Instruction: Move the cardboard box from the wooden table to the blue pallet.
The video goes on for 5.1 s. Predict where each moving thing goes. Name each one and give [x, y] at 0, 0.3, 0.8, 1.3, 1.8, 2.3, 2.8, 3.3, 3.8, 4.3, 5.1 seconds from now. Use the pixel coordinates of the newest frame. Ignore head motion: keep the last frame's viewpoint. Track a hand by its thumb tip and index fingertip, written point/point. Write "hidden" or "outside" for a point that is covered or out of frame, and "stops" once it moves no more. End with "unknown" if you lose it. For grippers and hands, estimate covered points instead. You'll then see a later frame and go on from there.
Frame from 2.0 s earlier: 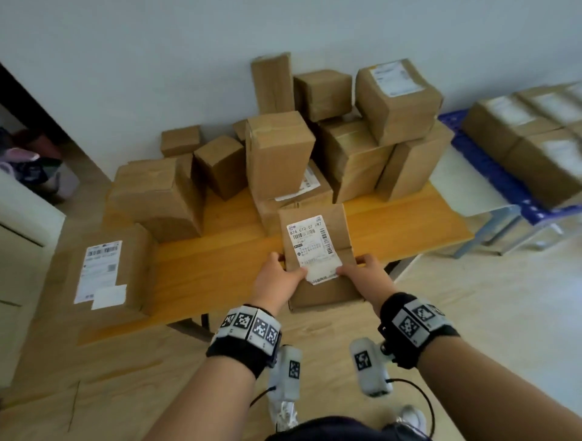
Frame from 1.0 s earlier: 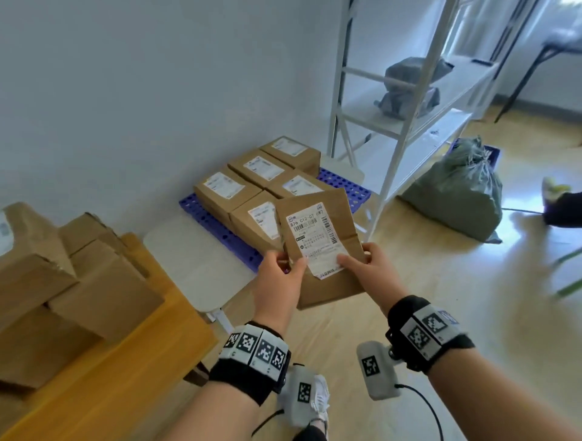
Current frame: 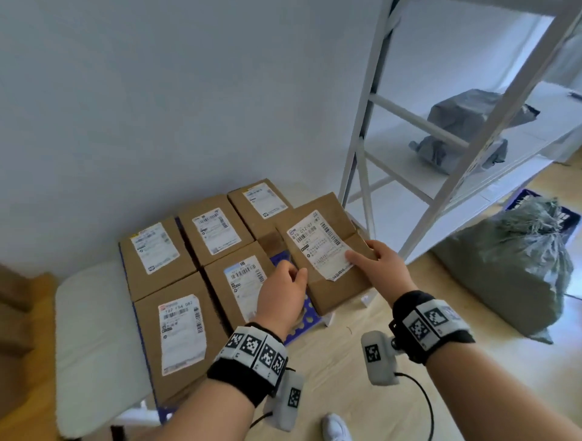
cardboard box with crooked, peeling label: [326, 251] [316, 255] [306, 266] [304, 266] stops
left hand: [305, 265]/[300, 275] [308, 271]/[297, 280] [274, 286]/[263, 276] [245, 309]/[201, 315] [247, 310]/[203, 313] [190, 338]/[154, 330] outside unknown
right hand: [345, 251]/[355, 242] [334, 256]/[338, 251] [326, 265]/[329, 257] [320, 269]/[325, 253] [317, 272]/[322, 257] [281, 266]/[280, 246] outside outside outside unknown

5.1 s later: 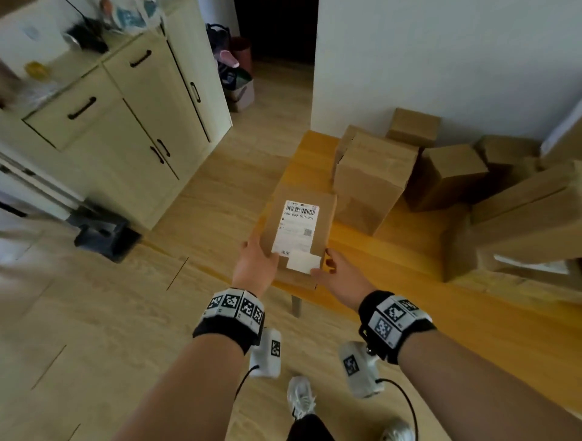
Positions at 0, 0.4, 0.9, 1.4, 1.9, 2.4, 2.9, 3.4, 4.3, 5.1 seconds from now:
cardboard box with two overlapping white labels: [298, 234] [323, 260] [437, 331] outside outside outside outside outside outside outside
left hand: [277, 253]/[259, 232] [306, 272]/[288, 272] [446, 355]/[414, 330] outside outside outside outside outside outside outside
right hand: [310, 266]/[322, 245] [343, 277]/[352, 275] [476, 365]/[488, 359] outside outside outside outside outside outside outside

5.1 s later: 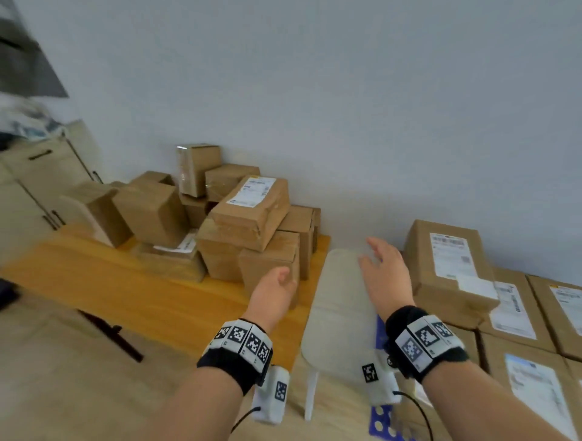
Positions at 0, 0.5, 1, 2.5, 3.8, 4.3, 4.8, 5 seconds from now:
cardboard box with yellow-marked label: [96, 213] [96, 213] [96, 213] [78, 216] [115, 290] [193, 367] outside outside
left hand: [295, 278]/[289, 268] [100, 307]/[108, 297] [46, 272]/[56, 267] [21, 192]/[42, 209] [62, 280]/[78, 269] [129, 355]/[151, 340] outside/[266, 421] outside/[349, 427]
right hand: [364, 255]/[367, 237] [178, 289]/[187, 270] [99, 259]/[115, 246] [70, 205]/[82, 215] [74, 287]/[104, 298] [142, 379]/[173, 394] outside outside

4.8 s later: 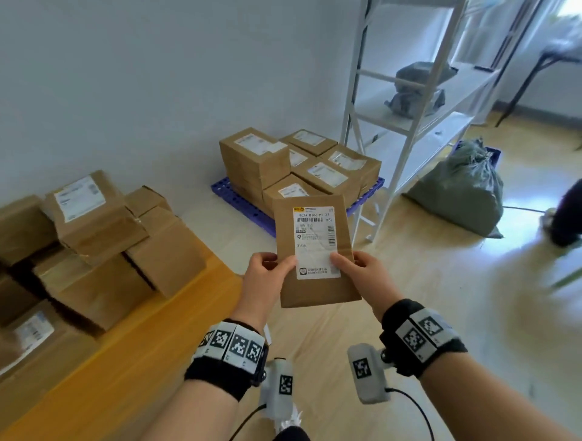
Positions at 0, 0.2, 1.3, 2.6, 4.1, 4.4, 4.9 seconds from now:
cardboard box with yellow-marked label: [316, 250] [335, 205] [308, 107] [294, 123] hidden hidden hidden
left hand: [293, 253]/[280, 254] [316, 213]/[303, 216] [298, 125]/[290, 135] [288, 138]/[277, 134] [168, 274]/[158, 265] [115, 322]/[101, 314] outside
right hand: [332, 255]/[332, 258] [349, 212]/[347, 215] [312, 112]/[313, 120] [294, 130]/[292, 134] [192, 227]/[183, 220] [137, 274]/[126, 267] [18, 309]/[10, 300]

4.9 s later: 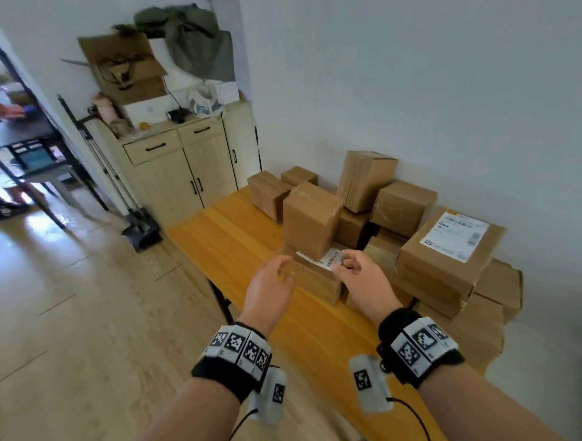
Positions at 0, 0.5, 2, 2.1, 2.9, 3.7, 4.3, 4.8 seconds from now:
cardboard box with blue-marked label: [312, 219] [311, 215] [244, 241] [244, 241] [244, 241] [244, 241] [244, 241] hidden
worn cardboard box with torn blue-marked label: [318, 272] [318, 272] [318, 272] [318, 272] [308, 275] [304, 301] [343, 385] outside
left hand: [292, 268]/[292, 254] [290, 200]/[285, 188] [240, 224]/[249, 214] [257, 229]/[266, 219] [268, 263]/[272, 254] [282, 285]/[277, 283] [317, 374]/[319, 352] outside
right hand: [333, 262]/[340, 249] [319, 212]/[329, 210] [276, 251]/[289, 247] [295, 260]/[313, 255] [318, 285]/[338, 284] [295, 305]/[310, 321] [340, 410]/[354, 424] outside

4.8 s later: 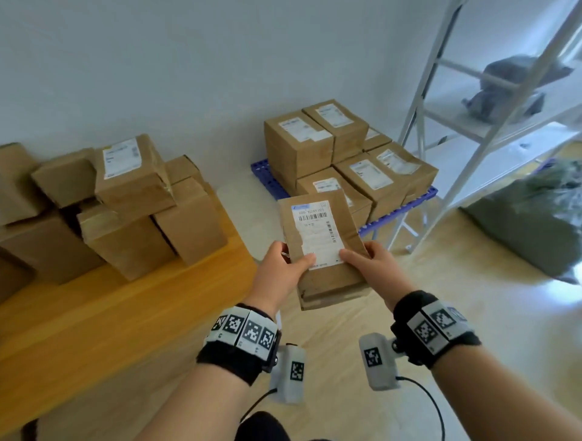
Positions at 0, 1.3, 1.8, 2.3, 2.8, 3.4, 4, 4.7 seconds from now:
worn cardboard box with torn blue-marked label: [323, 247] [400, 98] [367, 115] [363, 121] [361, 121] [359, 122] [359, 122] hidden
left hand: [315, 252]/[299, 246] [396, 98]/[393, 103] [367, 109]/[352, 106] [365, 118]/[350, 110] [372, 119]/[354, 113] [356, 102]/[340, 93] [248, 193]/[235, 184] [138, 188]/[108, 186]
right hand: [337, 251]/[349, 249] [415, 98]/[416, 103] [382, 103]/[380, 110] [377, 111]/[374, 116] [376, 111]/[372, 116] [379, 87]/[375, 79] [290, 153]/[280, 143] [174, 169]/[172, 162]

